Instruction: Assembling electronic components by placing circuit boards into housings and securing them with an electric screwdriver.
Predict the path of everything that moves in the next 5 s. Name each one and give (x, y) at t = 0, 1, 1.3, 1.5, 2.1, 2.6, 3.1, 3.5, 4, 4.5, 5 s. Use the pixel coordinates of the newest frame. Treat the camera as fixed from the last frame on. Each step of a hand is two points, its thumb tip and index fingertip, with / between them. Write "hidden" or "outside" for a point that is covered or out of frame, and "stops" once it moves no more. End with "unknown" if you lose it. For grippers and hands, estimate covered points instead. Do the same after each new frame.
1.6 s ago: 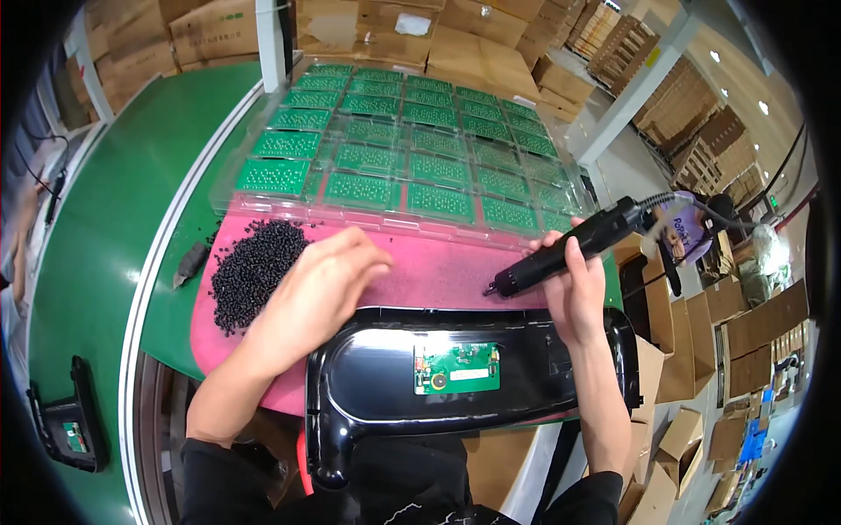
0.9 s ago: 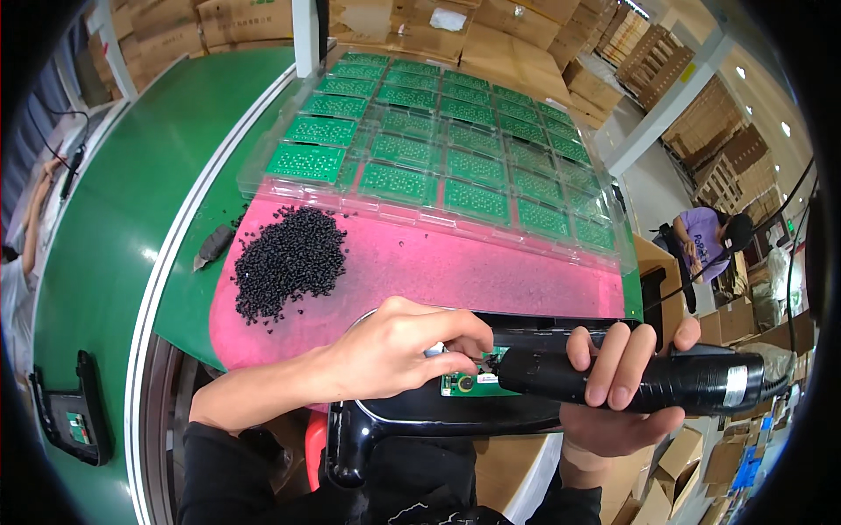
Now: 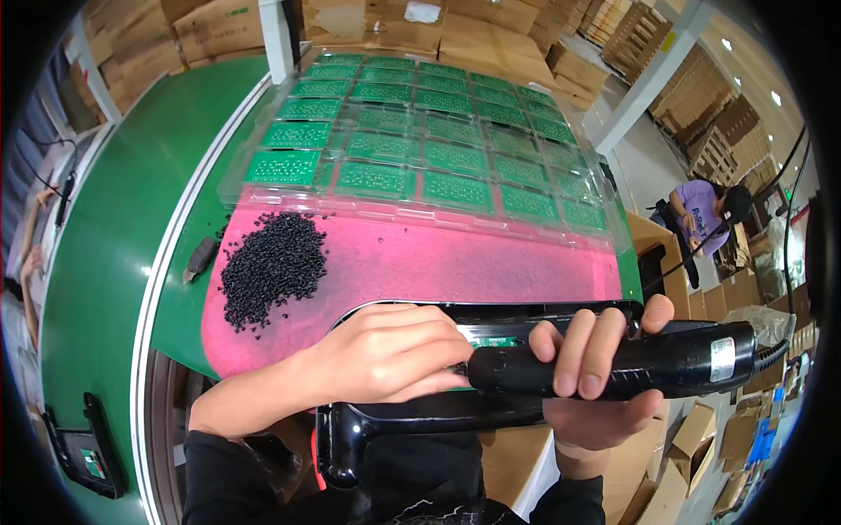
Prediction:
black electric screwdriver: (611, 366) (625, 341) (615, 330) (612, 327) (590, 385) (612, 399) (604, 396) (601, 391) (585, 370) (552, 335) (556, 349)
left hand: (461, 383)/(460, 351) (447, 374)/(449, 363) (442, 380)/(441, 368) (439, 381)/(440, 370) (445, 382)/(442, 369) (451, 397)/(457, 384) (455, 390)/(451, 373) (453, 384)/(446, 364) (455, 360)/(454, 348) (434, 339)/(440, 322) (430, 355)/(425, 344)
right hand: (672, 412)/(655, 309) (612, 343)/(622, 307) (601, 338)/(599, 304) (564, 350)/(581, 298) (597, 417)/(584, 364) (680, 413)/(665, 374) (657, 429)/(644, 374) (662, 433)/(652, 357) (616, 404)/(602, 328) (513, 356)/(533, 302) (541, 368)/(552, 296)

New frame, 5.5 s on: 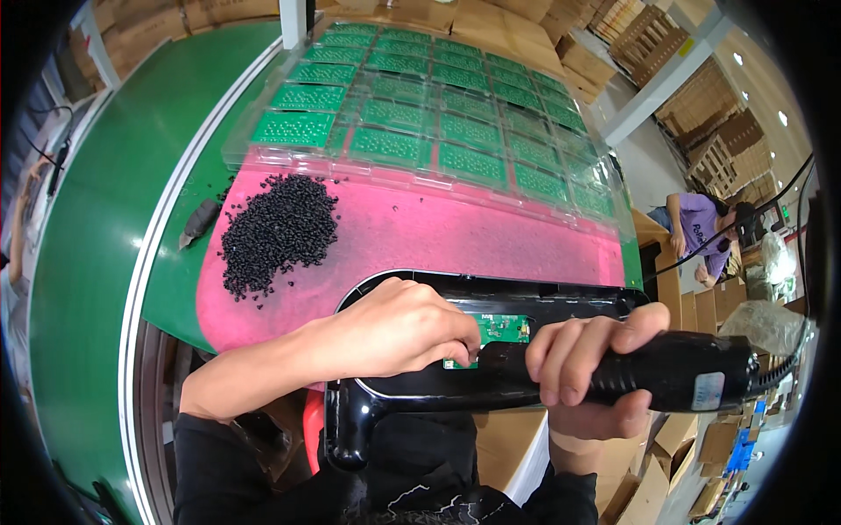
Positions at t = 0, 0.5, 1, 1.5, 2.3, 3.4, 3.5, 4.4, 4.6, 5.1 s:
black electric screwdriver: (615, 369) (580, 372) (620, 378) (642, 365) (634, 357) (638, 367) (637, 367) (630, 320) (621, 278) (598, 249)
glossy black plastic housing: (486, 345) (486, 345) (486, 345) (486, 345) (486, 345) (486, 345) (486, 345) (494, 347) (494, 369) (476, 126)
green circuit board: (488, 337) (488, 337) (488, 337) (488, 337) (488, 337) (488, 337) (488, 337) (493, 343) (486, 362) (268, 269)
left hand: (467, 356)/(462, 342) (475, 320)/(441, 321) (468, 369)/(462, 348) (456, 364)/(476, 317) (443, 366)/(464, 325) (458, 359)/(473, 330) (457, 358)/(470, 331) (434, 298)/(437, 271) (422, 312)/(413, 293) (181, 275)/(175, 279)
right hand: (654, 403)/(630, 330) (518, 426)/(536, 352) (661, 423)/(647, 351) (660, 376)/(649, 324) (643, 365)/(637, 319) (653, 380)/(647, 333) (644, 382)/(642, 332) (663, 302)/(638, 288) (667, 292)/(648, 271) (658, 410)/(667, 411)

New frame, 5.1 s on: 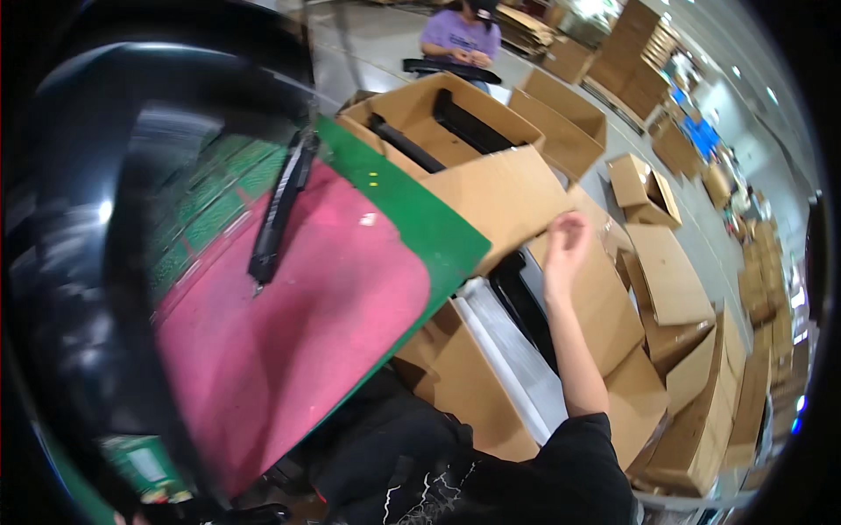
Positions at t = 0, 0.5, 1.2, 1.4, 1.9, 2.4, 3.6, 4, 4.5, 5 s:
glossy black plastic housing: (112, 289) (99, 444) hidden hidden hidden hidden hidden hidden hidden hidden
green circuit board: (147, 469) outside hidden hidden hidden hidden hidden hidden hidden hidden
glossy black plastic housing: (526, 308) (528, 321) (530, 321) (567, 314) (361, 339) (257, 380) (275, 372) stops
green circuit board: (95, 375) (95, 375) (95, 375) (95, 375) (95, 375) (95, 375) (111, 419) (171, 388) (228, 417) (220, 387)
right hand: (554, 224)/(564, 215) (521, 349)/(534, 347) (569, 329)/(560, 332) (595, 297)/(595, 305) (404, 396)/(397, 399) (134, 391)/(110, 372) (106, 409)/(97, 404) (204, 355)/(189, 312) (300, 401)/(287, 369) (290, 377)/(253, 334)

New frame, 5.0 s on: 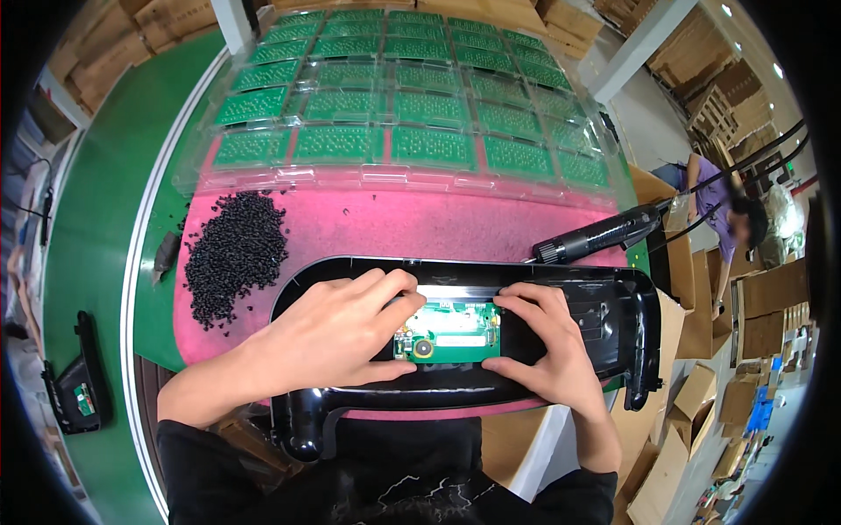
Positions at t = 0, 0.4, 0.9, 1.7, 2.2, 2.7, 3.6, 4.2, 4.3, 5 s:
black electric screwdriver: (597, 235) (597, 235) (597, 235) (608, 214) (605, 275) (585, 370) (589, 406) (566, 414) (566, 413) (629, 337)
left hand: (402, 362)/(419, 302) (404, 362)/(422, 300) (409, 359)/(416, 298) (280, 240)/(285, 231) (356, 266)/(362, 253) (395, 361)/(413, 329) (398, 343)/(399, 329) (395, 343)/(402, 328) (396, 344)/(403, 329) (399, 358)/(399, 346)
right hand: (493, 362)/(503, 303) (494, 362)/(504, 302) (496, 359)/(505, 299) (652, 171)/(661, 168) (724, 257)/(667, 193) (726, 416)/(668, 336) (693, 519)/(694, 411) outside/(654, 411) outside/(652, 409) (714, 395)/(651, 283)

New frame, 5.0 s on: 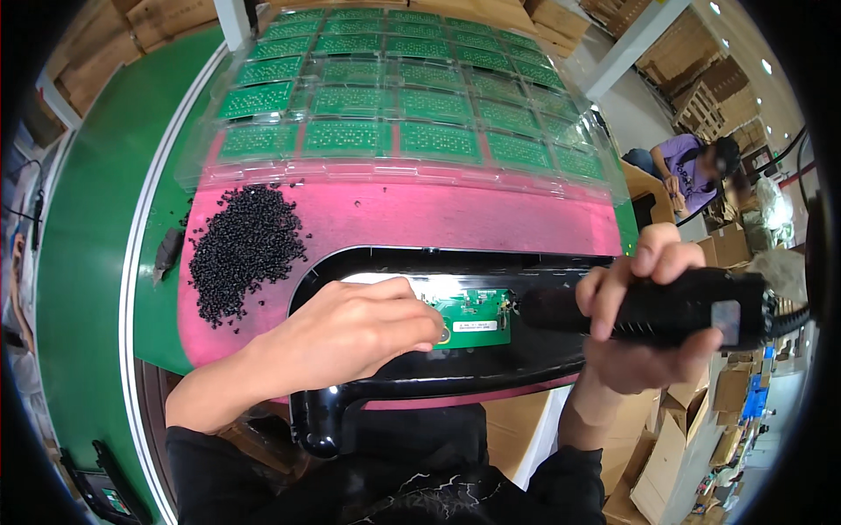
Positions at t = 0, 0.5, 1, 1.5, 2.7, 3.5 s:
black electric screwdriver: (644, 308) (627, 289) (614, 287) (601, 367) (549, 312) (594, 379)
left hand: (425, 349)/(426, 336) (422, 347)/(419, 334) (418, 346)/(416, 331) (427, 343)/(425, 321) (406, 322)/(398, 301) (432, 356)/(427, 332)
right hand: (724, 347)/(661, 260) (689, 306)/(621, 244) (661, 317)/(593, 240) (724, 448)/(689, 337) (611, 359)/(533, 254) (710, 458)/(667, 355)

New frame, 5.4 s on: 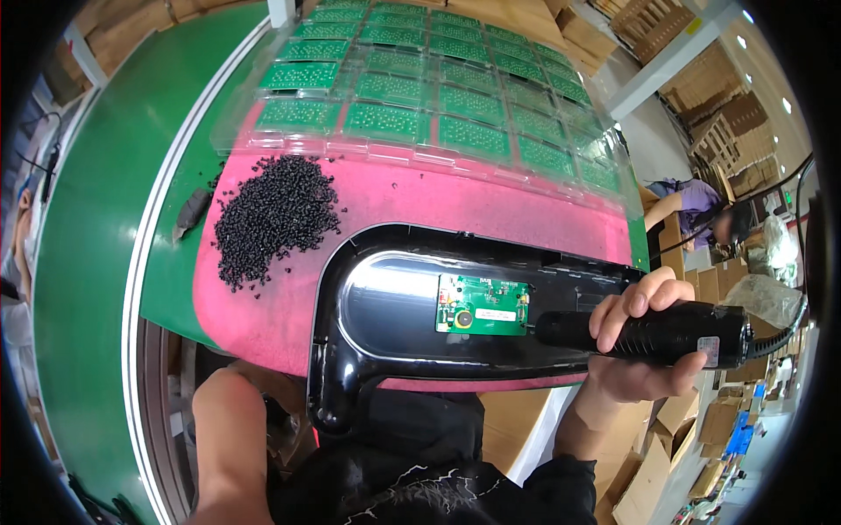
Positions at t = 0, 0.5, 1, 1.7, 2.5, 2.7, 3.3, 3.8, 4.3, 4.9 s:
black electric screwdriver: (644, 333) (645, 337) (645, 310) (612, 270) (597, 225) stops
glossy black plastic housing: (481, 308) (481, 308) (481, 308) (491, 345) hidden hidden hidden hidden hidden (36, 322)
green circuit board: (482, 306) (482, 306) (482, 306) (488, 340) hidden hidden hidden hidden hidden (42, 343)
white foam sheet: hidden hidden hidden hidden (536, 423) (516, 429) (641, 458) (656, 477) stops
glossy black plastic housing: hidden hidden hidden hidden hidden hidden (520, 440) (522, 401) (575, 451) (666, 396)
right hand: (709, 370)/(657, 291) (706, 374)/(658, 298) (701, 351)/(632, 281) (676, 252)/(658, 242) (528, 402)/(553, 414) (502, 403)/(518, 409) (662, 484)/(663, 484) (497, 414)/(498, 416) (547, 457)/(548, 464) (597, 441)/(624, 385)

